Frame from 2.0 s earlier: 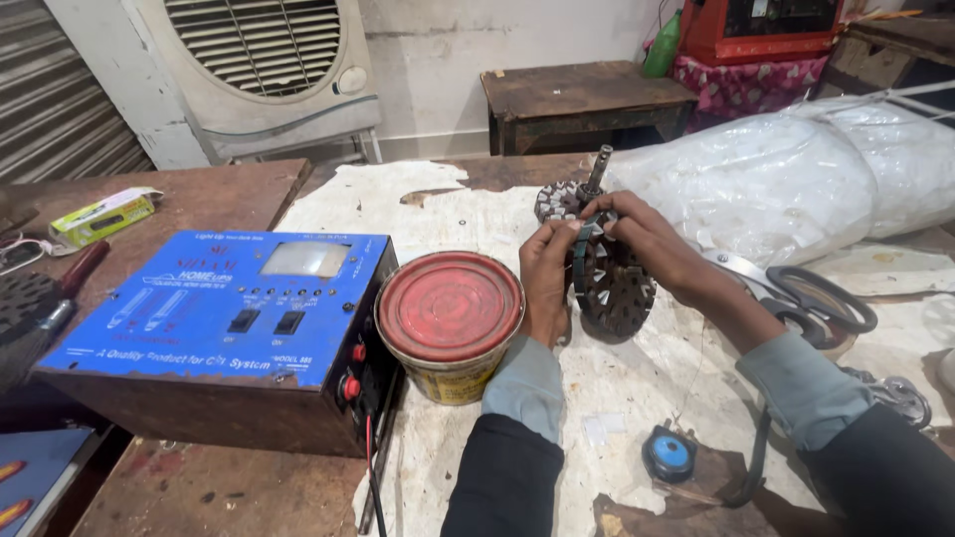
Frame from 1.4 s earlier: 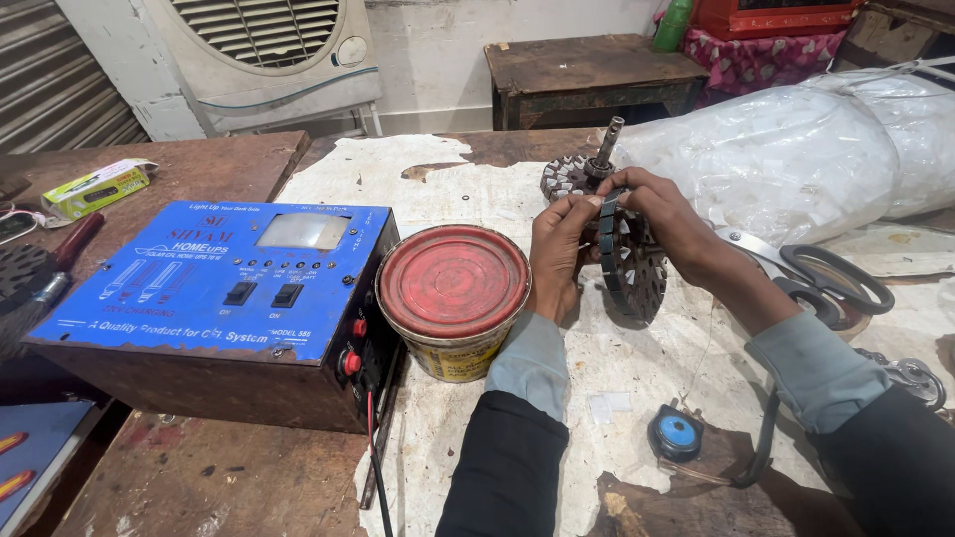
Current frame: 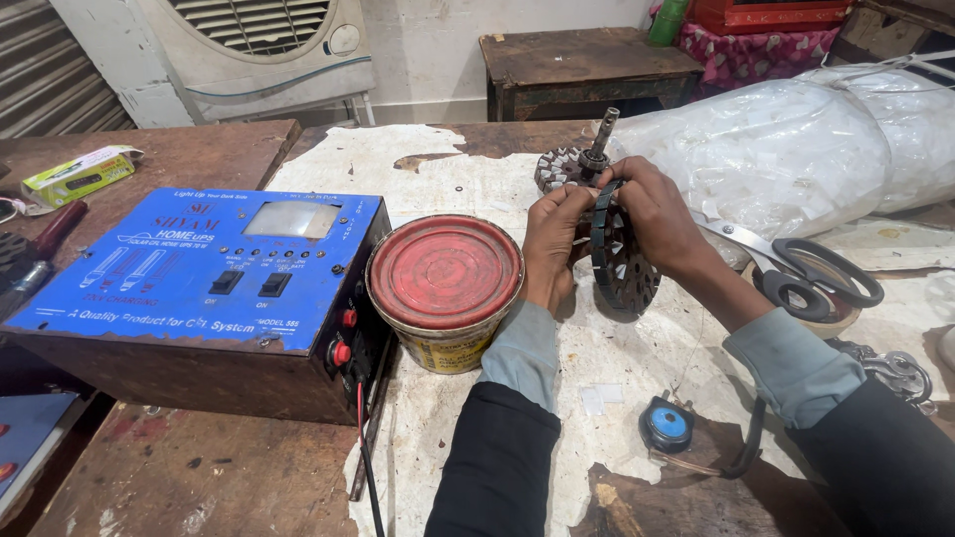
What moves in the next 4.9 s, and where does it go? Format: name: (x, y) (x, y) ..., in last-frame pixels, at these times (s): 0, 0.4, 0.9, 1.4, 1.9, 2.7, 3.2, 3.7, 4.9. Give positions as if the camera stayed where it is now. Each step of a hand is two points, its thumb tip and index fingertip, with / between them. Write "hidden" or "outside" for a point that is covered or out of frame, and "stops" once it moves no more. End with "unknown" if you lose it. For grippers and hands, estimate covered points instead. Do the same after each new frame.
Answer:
slotted metal fan stator with shaft: (621, 254) (635, 247) (650, 258) (668, 254) (672, 256) (629, 241) (629, 242) (627, 243) (631, 210)
large black-handled scissors: (788, 263) (788, 263) (788, 263) (817, 268) (901, 291) (860, 253) (855, 257) (857, 268) (916, 240)
left hand: (592, 188)/(595, 198) (607, 187)/(609, 196) (603, 189)/(624, 209) (654, 225)/(646, 198) (659, 223)/(643, 194) (600, 201)/(587, 184) (607, 203)/(596, 183) (608, 200)/(596, 189) (651, 201)/(631, 190)
right hand: (629, 188)/(609, 192) (647, 181)/(623, 188) (657, 198)/(623, 191) (732, 226)/(757, 218) (732, 237)/(754, 203) (672, 213)/(682, 224) (661, 202)/(694, 246) (659, 201)/(706, 251) (689, 202)/(716, 228)

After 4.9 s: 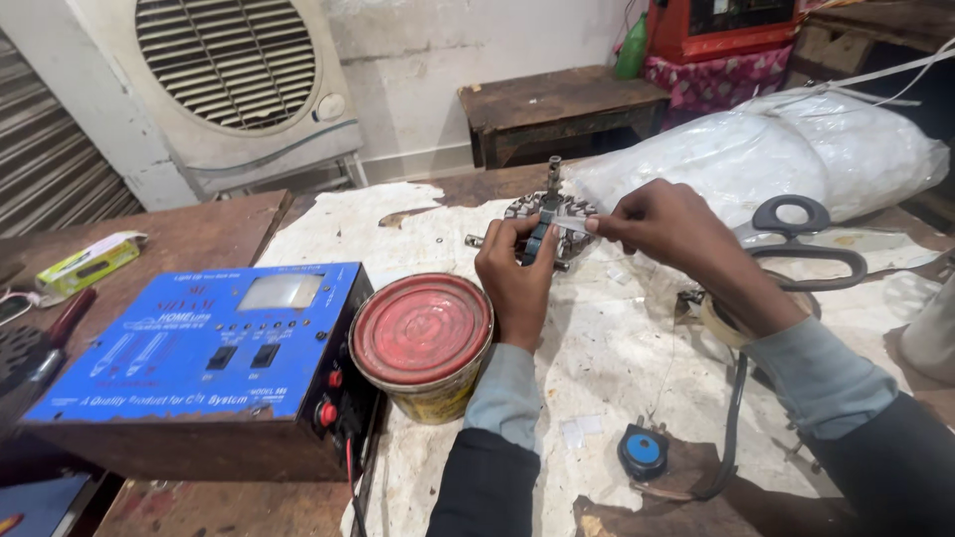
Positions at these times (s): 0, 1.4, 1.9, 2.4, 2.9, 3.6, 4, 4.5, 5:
large black-handled scissors: (739, 243) (731, 267) (731, 249) (723, 259) (728, 246) (735, 269) (727, 283) (717, 275) (720, 274)
right hand: (591, 227)/(623, 246) (593, 247)/(586, 216) (601, 231)/(581, 213) (594, 232)/(591, 231) (598, 221)/(579, 215) (595, 222)/(596, 228) (596, 229)/(602, 249) (604, 245)/(601, 213) (589, 217)/(586, 217)

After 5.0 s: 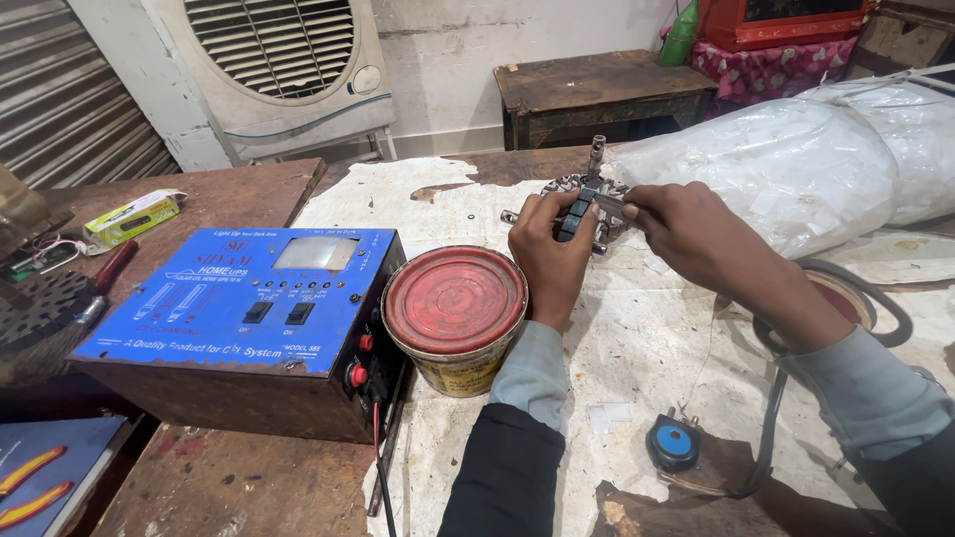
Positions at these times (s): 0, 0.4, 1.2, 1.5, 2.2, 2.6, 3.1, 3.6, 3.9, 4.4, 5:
large black-handled scissors: (761, 274) (731, 281) (765, 270) (777, 253) (777, 261) (780, 265) (767, 279) (772, 260) (780, 272) (784, 283) (784, 283)
right hand: (626, 206)/(622, 206) (635, 212)/(624, 231) (633, 229)/(641, 209) (638, 214)/(638, 210) (648, 217)/(643, 217) (647, 214)/(648, 216) (631, 217)/(633, 219) (631, 209)/(632, 207) (639, 213)/(640, 213) (634, 206)/(635, 222) (637, 211)/(647, 244)

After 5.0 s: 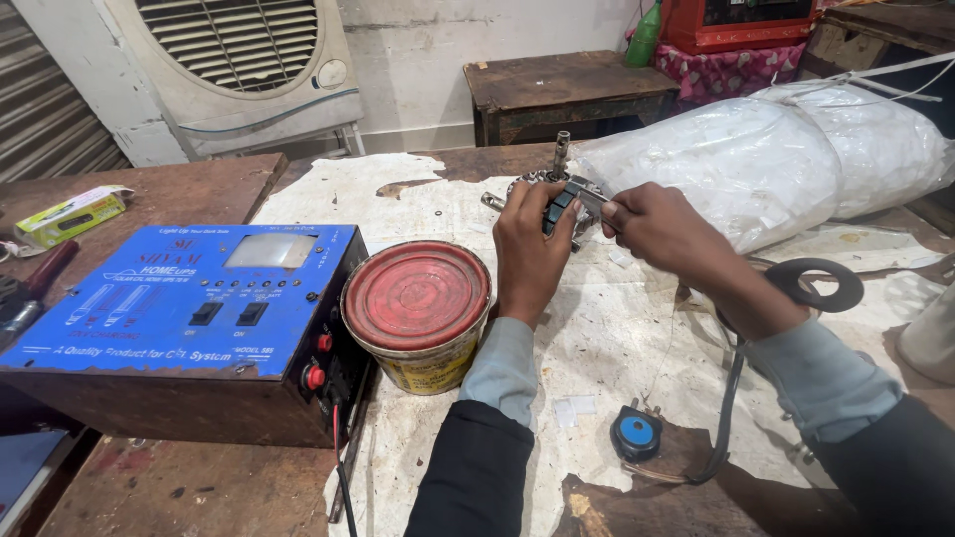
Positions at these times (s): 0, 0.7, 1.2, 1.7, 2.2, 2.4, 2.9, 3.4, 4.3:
slotted metal fan stator with shaft: (561, 210) (548, 209) (540, 211) (538, 211) (531, 207) (530, 207) (530, 210) (541, 208) (541, 209)
large black-handled scissors: (739, 272) (738, 275) (734, 273) (735, 272) (727, 274) (733, 275) (722, 272) (728, 268) (709, 279)
left hand: (577, 205)/(561, 192) (562, 198)/(549, 186) (552, 195)/(538, 188) (549, 195)/(533, 188) (538, 193)/(524, 187) (539, 194)/(525, 188) (540, 193)/(524, 186) (554, 197)/(538, 187) (553, 200)/(539, 191)
right hand: (603, 204)/(613, 237) (586, 237)/(605, 194) (589, 212)/(605, 186) (592, 212)/(592, 185) (583, 215)/(581, 193) (585, 220)/(574, 196) (598, 232)/(576, 195) (592, 224)/(575, 186) (574, 219)/(567, 206)

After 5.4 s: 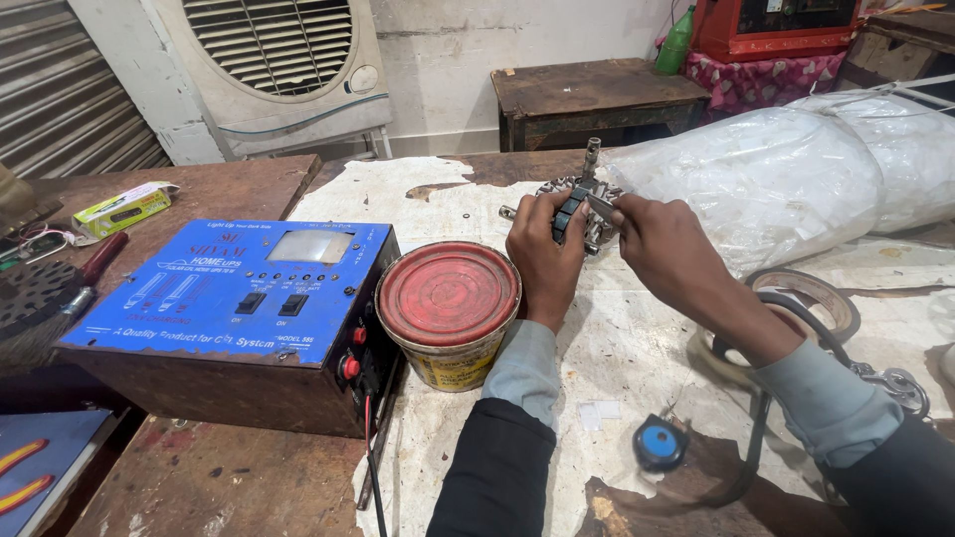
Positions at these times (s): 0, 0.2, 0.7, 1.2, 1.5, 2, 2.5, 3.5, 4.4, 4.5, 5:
large black-handled scissors: (731, 298) (716, 315) (764, 292) (745, 315) (749, 312) (752, 300) (746, 303) (756, 299) (741, 309) (747, 309) (753, 307)
black and blue plug with cord: (658, 443) (620, 513) stops
beige masking tape roll: (734, 365) (737, 396) stops
left hand: (584, 206)/(568, 196) (589, 211)/(573, 197) (599, 211)/(584, 199) (603, 215)/(590, 200) (603, 216)/(589, 201) (596, 213)/(581, 202) (579, 212)/(566, 202) (582, 210)/(568, 199) (595, 214)/(580, 203) stops
right hand: (617, 211)/(617, 218) (619, 214)/(604, 228) (627, 216)/(628, 214) (627, 208)/(624, 219) (625, 205)/(625, 218) (628, 217)/(629, 218) (623, 211)/(627, 216) (627, 217)/(625, 217) (626, 212)/(632, 232) (623, 210)/(627, 225) (627, 219)/(633, 219)

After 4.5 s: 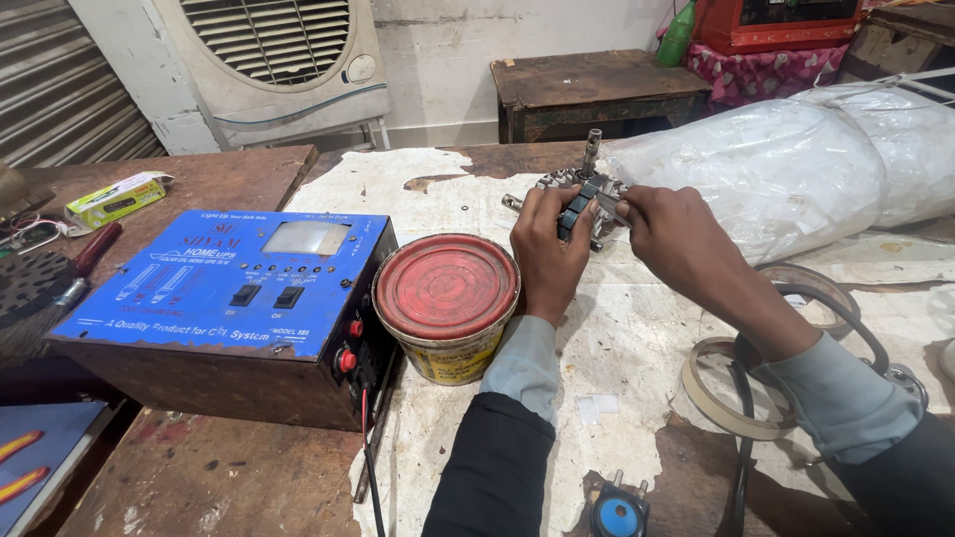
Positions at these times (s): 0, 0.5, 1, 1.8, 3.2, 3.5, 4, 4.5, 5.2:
slotted metal fan stator with shaft: (577, 212) (583, 211) (584, 212) (584, 213) (587, 213) (589, 213) (592, 216) (596, 216) (589, 219)
large black-handled scissors: (746, 303) (752, 301) (736, 305) (729, 307) (742, 307) (734, 308) (736, 315) (733, 316) (724, 309)
left hand: (593, 205)/(578, 193) (601, 206)/(583, 194) (599, 207)/(584, 198) (599, 208)/(586, 197) (601, 208)/(585, 198) (605, 211)/(591, 200) (607, 212)/(593, 201) (610, 214)/(597, 202) (602, 214)/(589, 203)
right hand: (622, 201)/(626, 216) (626, 210)/(632, 210) (625, 206)/(627, 229) (626, 207)/(624, 230) (622, 204)/(630, 232) (629, 206)/(625, 226) (627, 207)/(620, 233) stops

